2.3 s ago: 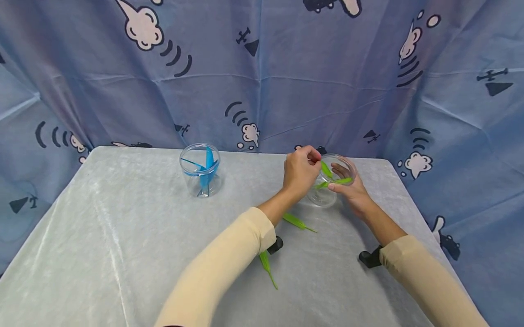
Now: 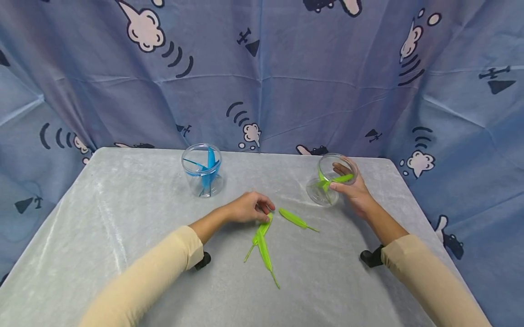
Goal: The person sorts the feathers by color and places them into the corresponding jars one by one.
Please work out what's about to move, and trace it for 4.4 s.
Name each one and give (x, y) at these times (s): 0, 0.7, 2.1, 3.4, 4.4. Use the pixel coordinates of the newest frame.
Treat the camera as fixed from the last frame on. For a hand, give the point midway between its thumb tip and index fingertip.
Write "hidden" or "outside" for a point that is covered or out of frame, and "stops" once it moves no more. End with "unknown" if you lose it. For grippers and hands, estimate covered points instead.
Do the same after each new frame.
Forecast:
green feather: (260, 233) (259, 232) (261, 189) (308, 156) (338, 172)
left hand: (280, 216) (280, 216) (280, 172) (305, 143) (341, 160)

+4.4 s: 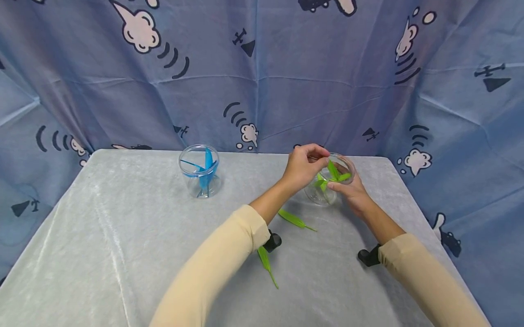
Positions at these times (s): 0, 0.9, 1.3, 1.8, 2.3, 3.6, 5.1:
green feather: (264, 257) (264, 257) (264, 257) (264, 257) (264, 257) (264, 244) (306, 157)
left hand: (338, 159) (343, 169) (323, 179) (280, 200) (271, 220) (272, 219) (299, 144)

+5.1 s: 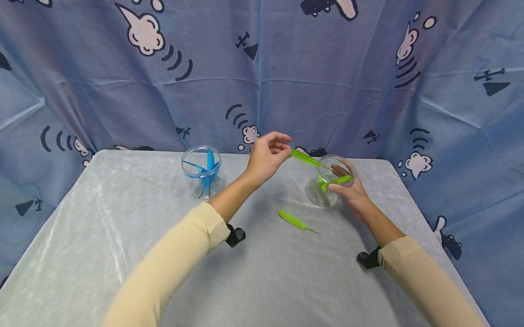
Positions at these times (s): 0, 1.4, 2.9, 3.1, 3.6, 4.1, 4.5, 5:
green feather: (308, 159) (333, 175) hidden hidden hidden hidden hidden hidden
left hand: (301, 146) (339, 163) (318, 181) (307, 188) (296, 202) (296, 210) stops

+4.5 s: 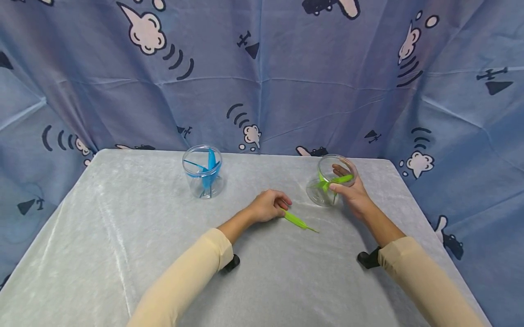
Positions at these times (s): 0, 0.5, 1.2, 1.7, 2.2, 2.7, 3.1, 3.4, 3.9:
green feather: (296, 221) (295, 219) (297, 183) (306, 155) (323, 157) (332, 171) (336, 174) (336, 178) hidden
left hand: (296, 209) (295, 207) (294, 173) (300, 148) (317, 148) (332, 158) (340, 165) (343, 169) (346, 173)

